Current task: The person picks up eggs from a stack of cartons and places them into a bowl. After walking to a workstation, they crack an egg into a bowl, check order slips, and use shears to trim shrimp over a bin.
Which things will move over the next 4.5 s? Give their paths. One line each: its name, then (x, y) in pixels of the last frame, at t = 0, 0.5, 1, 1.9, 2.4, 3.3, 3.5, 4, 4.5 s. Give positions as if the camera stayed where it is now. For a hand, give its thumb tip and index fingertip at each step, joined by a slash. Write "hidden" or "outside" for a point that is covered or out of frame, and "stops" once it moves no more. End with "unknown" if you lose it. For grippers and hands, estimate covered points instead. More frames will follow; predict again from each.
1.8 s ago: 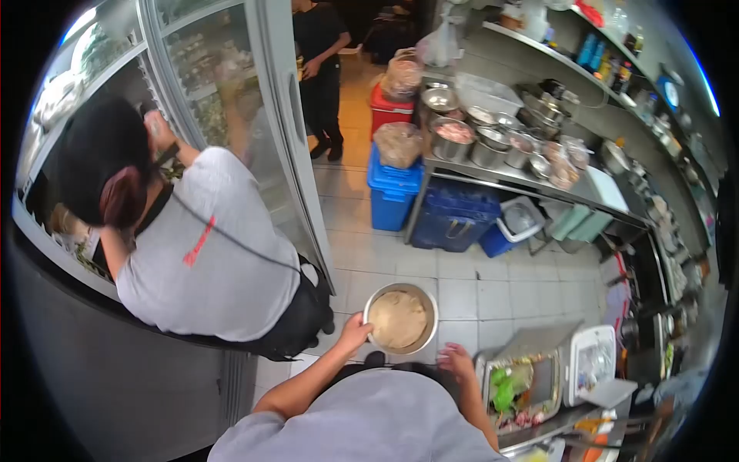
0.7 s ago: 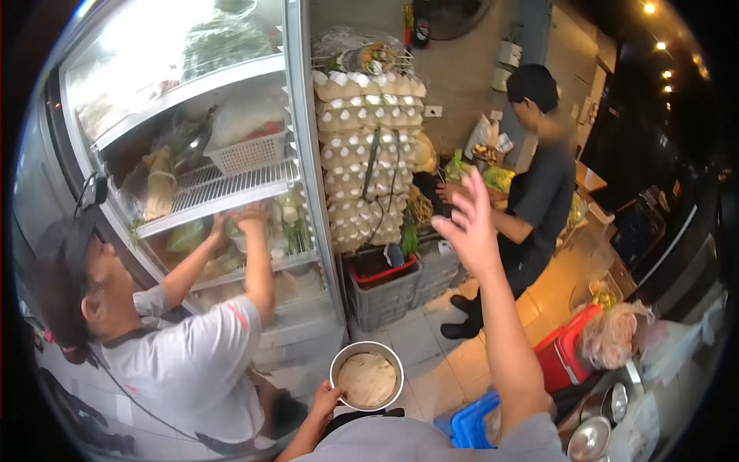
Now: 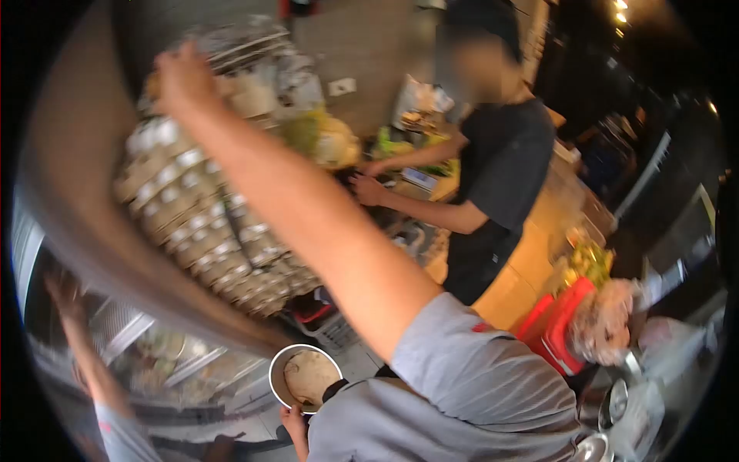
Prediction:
round metal bowl: (306, 379) (332, 343) (334, 339) (317, 349) (312, 364) (298, 350) (285, 339) (274, 316) (277, 314)
newspaper-wrapped bunch of greens: hidden hidden (176, 40) (206, 10) (221, 16) (225, 25) stops
white egg: hidden hidden hidden (219, 98) (219, 98) (219, 98) (219, 97) (200, 96) (209, 111)
white egg: hidden hidden hidden (194, 116) (194, 116) (194, 116) (194, 116) (194, 116) (186, 137)
left hand: (298, 406)/(294, 400) (310, 356)/(310, 347) (310, 355)/(310, 350) (321, 378)/(313, 373) (322, 390)/(316, 389) (306, 378)/(298, 378) (292, 372)/(283, 368) (274, 355)/(264, 348) (271, 353)/(262, 344)
right hand: (165, 103)/(167, 70) (207, 79)/(237, 24) (221, 6)/outside (227, 11)/outside (221, 32)/(219, 16) (211, 55)/(207, 42) (220, 99)/(214, 83) (194, 101)/(182, 99) (198, 143)/(176, 132)

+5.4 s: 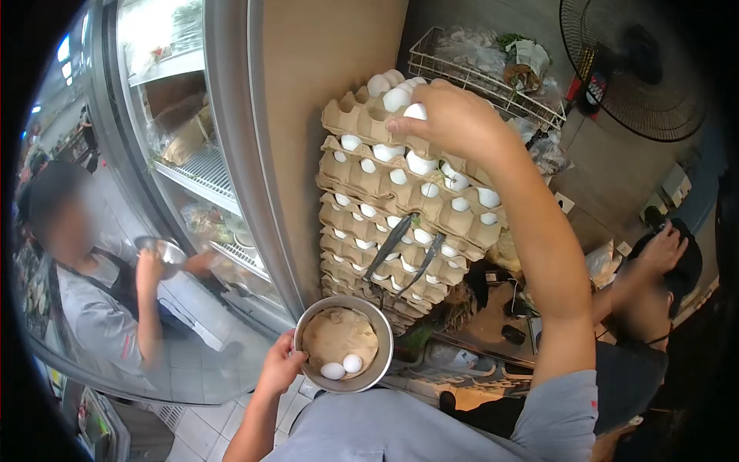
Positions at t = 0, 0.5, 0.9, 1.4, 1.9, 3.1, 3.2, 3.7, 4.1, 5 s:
white egg: (415, 113) hidden hidden hidden (365, 344) (361, 345) (363, 345) (372, 343) (375, 343) hidden
white egg: (396, 99) (396, 92) (392, 69) (326, 348) (340, 350) (337, 349) (338, 349) (345, 348) (347, 348) hidden
white egg: (470, 121) (470, 121) (470, 121) (470, 121) (454, 116) hidden hidden (355, 330) (357, 330) hidden
white egg: (439, 113) (439, 113) (439, 113) (439, 113) (439, 113) (326, 330) (325, 336) (333, 334) (338, 334) (332, 337)
white egg: hidden hidden hidden hidden hidden hidden hidden (491, 118) (485, 101) (346, 342)
white egg: hidden hidden hidden hidden hidden hidden hidden (463, 109) (463, 109) (335, 341)
left hand: (305, 356)/(307, 340) (307, 353)/(308, 334) (301, 354)/(302, 336) (302, 353)/(305, 335) (308, 348)/(309, 331) (307, 346)/(309, 331) (310, 347)/(312, 332) (313, 347)/(316, 330) (316, 347)/(319, 332) (309, 353)/(309, 335)
right hand: (407, 127)/(418, 103) (400, 102)/(421, 92) (385, 81)/(400, 56) (333, 354)/(324, 340) (447, 131)/(456, 112) (332, 333)/(321, 322) (326, 332)/(322, 328) (487, 132)/(489, 108) (481, 103)/(470, 89) (343, 348)/(332, 333)

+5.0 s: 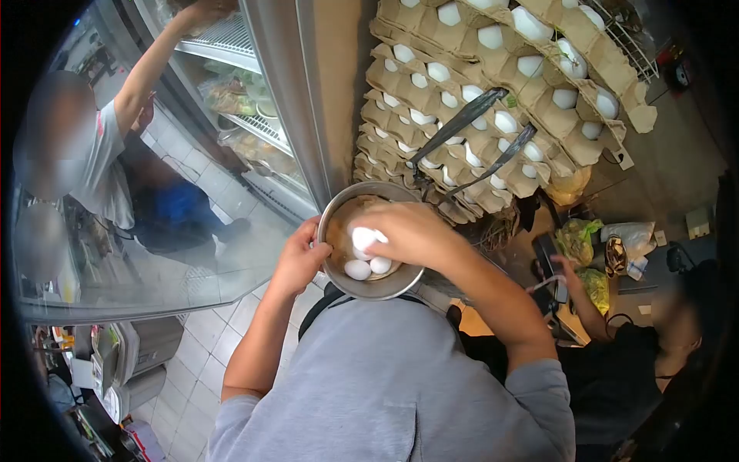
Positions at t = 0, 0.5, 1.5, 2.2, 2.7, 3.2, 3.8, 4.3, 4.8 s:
white egg: (380, 264) (383, 263) (389, 260) (390, 261) (393, 260) (392, 260) (391, 261) (389, 257) (391, 253)
white egg: (376, 240) (365, 263) (371, 260) (372, 260) (375, 259) (374, 258) (373, 258) (369, 256) (372, 251)
white egg: (363, 238) (342, 258) (347, 255) (348, 254) (352, 253) (351, 253) (349, 253) (345, 251) (348, 247)
white egg: hidden hidden (614, 38) (608, 25) hidden (511, 150) (372, 236) (369, 235) (371, 230)
white egg: hidden hidden (587, 15) outside hidden (354, 232) (343, 225) (340, 222) (341, 218)
right hand: (371, 248)/(360, 226) (392, 282)/(393, 253) (584, 16)/(592, 13) (569, 4)/outside unknown

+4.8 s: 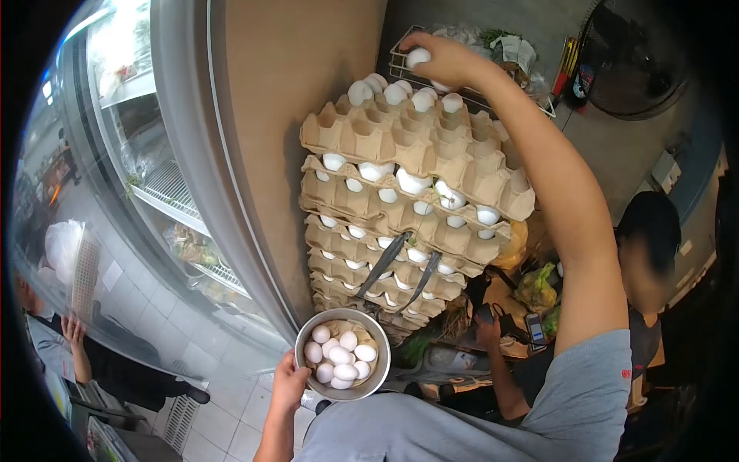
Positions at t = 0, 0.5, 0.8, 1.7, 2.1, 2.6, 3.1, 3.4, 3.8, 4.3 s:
white egg: (441, 84) (462, 85) (489, 87) (347, 351) (342, 358) (342, 357) (345, 352) (349, 349) hidden hidden
white egg: (418, 58) (421, 95) (454, 98) (338, 357) (345, 375) (345, 374) (350, 369) (352, 366) hidden hidden
white egg: (451, 103) (451, 103) (451, 103) (451, 103) (451, 103) (457, 78) (448, 90) (432, 97) (494, 86) hidden
white egg: hidden hidden hidden (427, 96) (427, 96) (427, 96) (426, 69) (395, 90) (449, 60) (335, 369)
right hand: (413, 65)/(405, 50) (418, 118)/(423, 96) (455, 131)/(451, 89) (342, 367)/(333, 340) (486, 77)/(481, 56) (438, 75)/(443, 72) (423, 82)/(410, 66) (393, 105)/(393, 86) (455, 69)/(440, 44) (342, 379)/(332, 364)

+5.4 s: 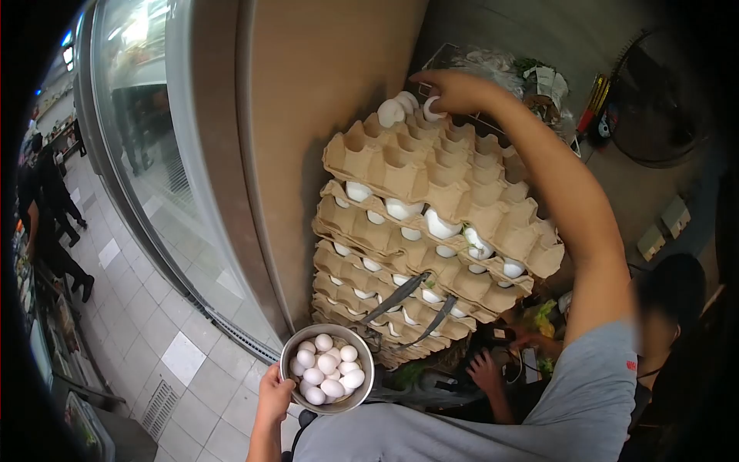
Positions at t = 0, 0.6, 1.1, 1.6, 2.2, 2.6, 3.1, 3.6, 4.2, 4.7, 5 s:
round metal bowl: (327, 368) (325, 366) (321, 366) (324, 370) (322, 373) (313, 380) (308, 385) (310, 399) (299, 415) (201, 430) (158, 418)
newspaper-wrapped bunch of greens: (543, 91) (543, 91) (543, 91) (543, 91) (543, 91) (543, 91) (543, 91) (546, 85) (536, 72) (480, 106) hidden
white egg: (434, 107) (440, 110) (435, 109) (448, 86) (469, 406) (328, 378) hidden hidden hidden hidden hidden
white egg: (405, 103) (405, 103) (406, 102) (417, 81) (457, 352) (307, 380) hidden hidden hidden hidden hidden
left hand: (294, 385)/(293, 363) (292, 380)/(292, 370) (290, 381)/(290, 370) (291, 386)/(291, 368) (290, 384)/(292, 368) (281, 390)/(284, 375) (276, 400)/(278, 388) (294, 432)/(286, 417) (282, 446)/(275, 432) (191, 452)/(184, 435) (155, 442)/(149, 429)
right hand: (431, 104)/(413, 83) (408, 110)/(397, 99) (405, 112)/(402, 103) (426, 81)/(419, 70) (505, 431)/(460, 379) (312, 390)/(308, 370) (573, 293)/(576, 265) (518, 95)/(542, 78) (560, 98)/(566, 73) (522, 146)/(540, 112) (378, 248)/(391, 205)

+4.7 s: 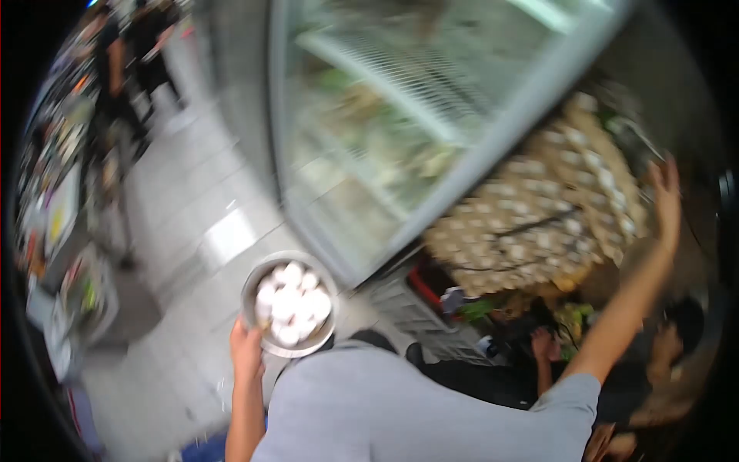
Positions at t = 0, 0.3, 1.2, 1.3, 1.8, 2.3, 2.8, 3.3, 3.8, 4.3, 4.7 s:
round metal bowl: (290, 304) (225, 282) (136, 175) (140, 157) (179, 110) (174, 77) (152, 69) (147, 53) (145, 49) (148, 36) (144, 34)
white egg: hidden hidden (135, 177) (131, 148) (174, 97) (181, 51) (194, 61) (185, 44) (188, 40) (178, 27) (173, 19)
left hand: (263, 329)/(261, 307) (206, 311)/(203, 294) (126, 191)/(126, 189) (128, 169)/(129, 168) (165, 118)/(167, 118) (164, 83)/(164, 84) (145, 73)/(145, 74) (142, 56)/(141, 57) (140, 51)/(140, 52) (145, 38)/(144, 39) (141, 36)/(141, 37)
right hand: (652, 164)/(661, 153) (614, 169)/(615, 154) (131, 157)/(123, 150) (135, 152)/(126, 146) (173, 99)/(172, 97) (175, 52)/(178, 54) (188, 63)/(190, 64) (179, 45)/(181, 47) (181, 44)/(183, 45) (184, 33)/(185, 33) (170, 20)/(171, 21)

